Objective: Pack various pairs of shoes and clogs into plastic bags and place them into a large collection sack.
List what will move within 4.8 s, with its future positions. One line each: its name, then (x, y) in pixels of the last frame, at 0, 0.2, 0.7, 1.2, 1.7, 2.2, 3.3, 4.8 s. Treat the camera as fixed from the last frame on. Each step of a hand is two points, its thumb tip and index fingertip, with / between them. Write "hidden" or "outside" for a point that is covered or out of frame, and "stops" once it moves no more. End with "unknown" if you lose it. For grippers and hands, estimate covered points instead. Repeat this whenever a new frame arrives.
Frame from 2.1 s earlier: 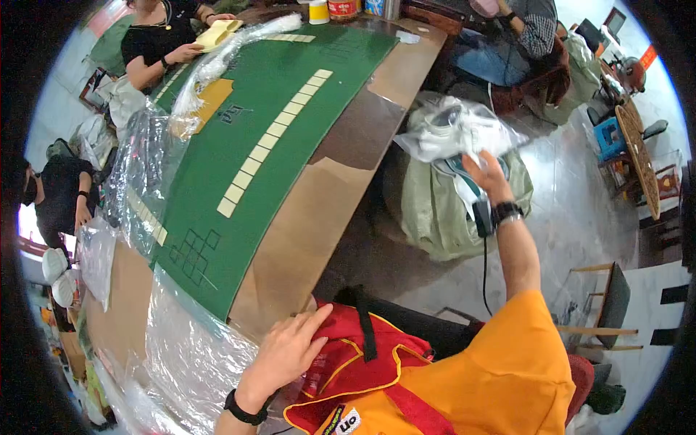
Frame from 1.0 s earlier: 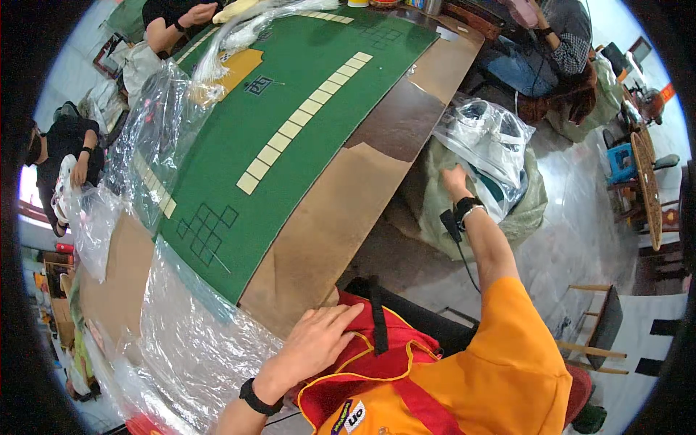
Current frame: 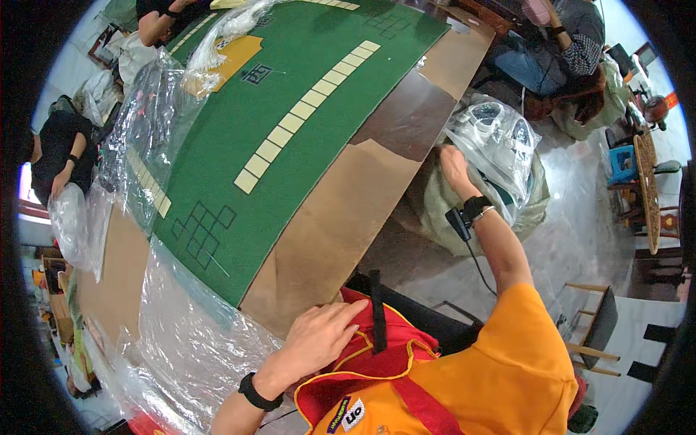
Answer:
large green woven sack: (462, 209) (464, 210) (471, 209) (467, 208) (466, 194) (479, 189) (478, 202) (459, 219)
left hand: (354, 328)/(362, 302) (358, 328)/(364, 303) (358, 328)/(366, 305) (359, 327)/(367, 307) (359, 326)/(367, 307) (359, 325)/(366, 305) (354, 347)/(365, 323) (281, 361)/(271, 335)
right hand: (436, 151)/(438, 153) (459, 151)/(470, 158) (460, 157)/(465, 158) (452, 162)/(453, 166) (448, 119)/(449, 113) (482, 133)/(485, 130) (462, 129)/(457, 113) (462, 174)/(464, 178)

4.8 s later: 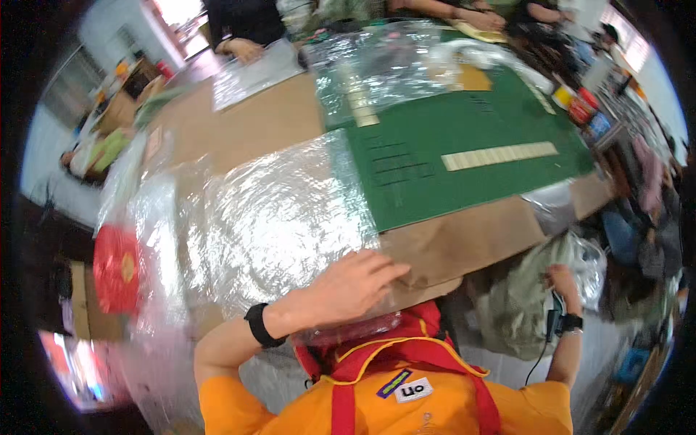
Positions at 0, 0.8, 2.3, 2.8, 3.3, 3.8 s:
large green woven sack: (527, 299) (544, 282) stops
clear plastic bag: (288, 223) (293, 229) (273, 234) (269, 248) (262, 251) (227, 276)
clear plastic bag: (375, 67) (375, 67) (375, 67) (289, 88) (279, 88) (185, 195)
left hand: (386, 297)/(403, 270) (315, 272)/(317, 244) (301, 312)/(298, 286) (303, 329)/(300, 303) (304, 324)/(300, 301) (222, 273)/(198, 254)
right hand: (546, 271)/(544, 276) (379, 300)/(365, 279) (322, 127)/(334, 108) (294, 146)/(286, 115) (296, 132)/(293, 114) (250, 233)/(221, 205)

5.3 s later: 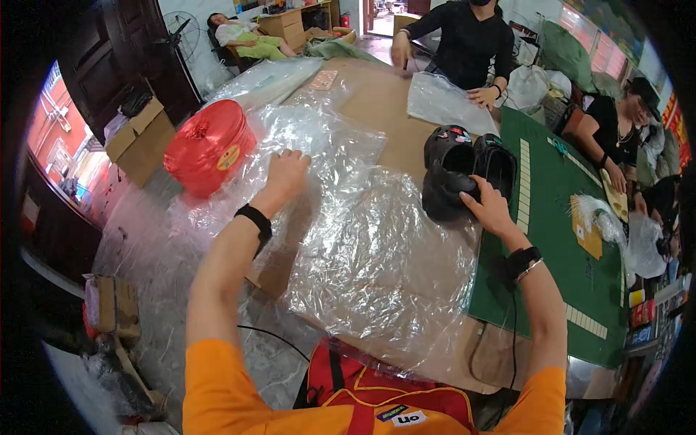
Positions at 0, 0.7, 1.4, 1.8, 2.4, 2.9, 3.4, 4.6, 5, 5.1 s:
clear plastic bag: (381, 266) (381, 266) (386, 262) (387, 256) (407, 264) (413, 266) (411, 259) (401, 259) (394, 253) (394, 254)
clear plastic bag: (321, 152) (267, 143) (303, 143) (303, 143) hidden hidden hidden hidden hidden hidden
pair of black clogs with charms: (468, 172) (451, 168) (476, 172) (505, 164) (458, 188) (461, 187) (513, 211) (513, 279) stops
left hand: (297, 172)/(305, 163) (253, 167)/(254, 159) (363, 323)/(385, 302) (365, 316)/(385, 295) (352, 314)/(373, 290) (355, 312)/(372, 285) (357, 310)/(372, 283) (483, 296)/(479, 255) (414, 324)/(437, 285) (389, 318)/(407, 293)
right hand: (463, 197)/(473, 177) (447, 196)/(456, 176) (489, 174)/(497, 178) (536, 162)/(540, 135) (468, 225)/(477, 205) (490, 206)/(485, 193) (563, 227)/(564, 212) (526, 319)/(533, 303) (504, 321)/(510, 307) (508, 319)/(513, 306)

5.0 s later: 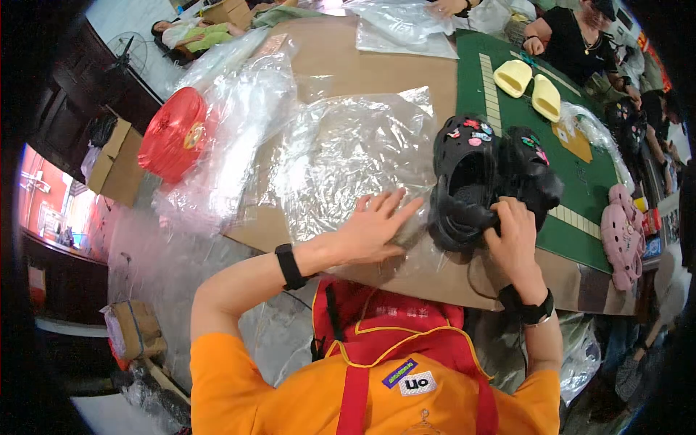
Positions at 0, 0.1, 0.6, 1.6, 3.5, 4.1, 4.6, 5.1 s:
clear plastic bag: (357, 169) (360, 173) (353, 178) (397, 175) (435, 134) (551, 72) (596, 157) (597, 163)
pair of black clogs with charms: (493, 179) (494, 180) (493, 187) (531, 203) (531, 203) (531, 203) (521, 193) (523, 178)
left hand: (401, 244)/(414, 198) (375, 244)/(387, 213) (294, 122)/(301, 127) (402, 57)/(419, 41) (322, 136)/(344, 122) (475, 80)/(492, 47) (498, 200)/(488, 158) (516, 186)/(500, 131)
right hand: (496, 227)/(498, 209) (500, 224)/(501, 207) (507, 226)/(509, 209) (459, 134)/(451, 98) (471, 96)/(473, 104) (630, 69)/(639, 63) (621, 180)/(627, 150) (608, 190)/(616, 158)

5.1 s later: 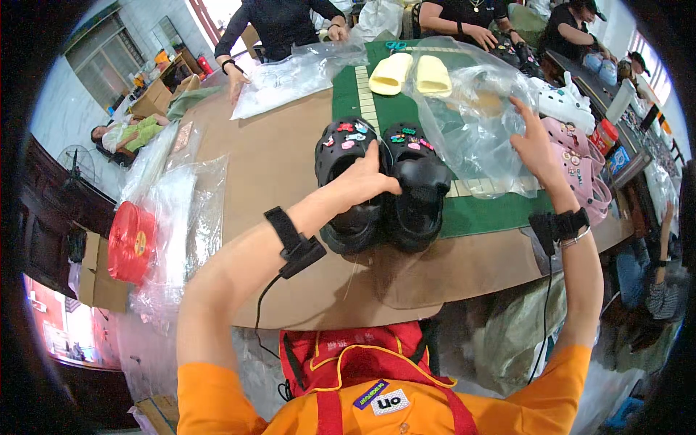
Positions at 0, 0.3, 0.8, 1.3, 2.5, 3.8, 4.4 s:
clear plastic bag: (478, 120) (476, 129) (477, 133) (400, 146) (310, 182) (364, 202) (353, 203)
pair of black clogs with charms: (383, 185) (385, 182) (347, 218) (380, 304) (258, 260) (310, 260) (298, 259)
left hand: (395, 191)/(368, 143) (401, 180)/(386, 148) (314, 218)/(320, 193) (352, 279)/(380, 240) (269, 241)/(272, 220) (289, 190)/(294, 184) (298, 194)/(297, 170)
right hand: (517, 137)/(513, 98) (514, 146)/(509, 104) (526, 147)/(526, 99) (497, 190)/(499, 118) (353, 279)/(294, 241) (390, 289)/(368, 255) (378, 281)/(359, 241)

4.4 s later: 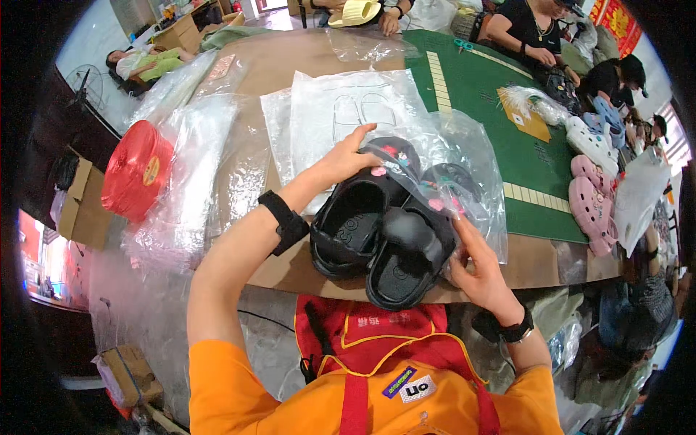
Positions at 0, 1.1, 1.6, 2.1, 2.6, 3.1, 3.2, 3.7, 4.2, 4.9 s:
clear plastic bag: (444, 179) (411, 174) (415, 180) (394, 191) (464, 198) (444, 184) (433, 184) (449, 130) (469, 126) (419, 157)
pair of black clogs with charms: (391, 223) (374, 236) (381, 238) (369, 251) (354, 249) (351, 123) (351, 113) (382, 67) (411, 91) (390, 206)
left hand: (375, 155)/(375, 130) (296, 179)/(302, 178) (296, 166)/(311, 163) (286, 203)/(302, 200) (283, 178)/(293, 178) (242, 147)/(257, 153) (269, 114)/(283, 122) (287, 58)/(300, 59) (314, 43)/(320, 41) (348, 161)/(354, 144)
right hand: (458, 260)/(454, 217) (447, 280)/(456, 233) (440, 298)/(460, 257) (432, 295)/(447, 256) (476, 221)/(457, 229) (526, 107)/(507, 116) (512, 101)/(495, 110) (520, 68)/(510, 83) (536, 66)/(524, 79) (464, 234)/(458, 205)

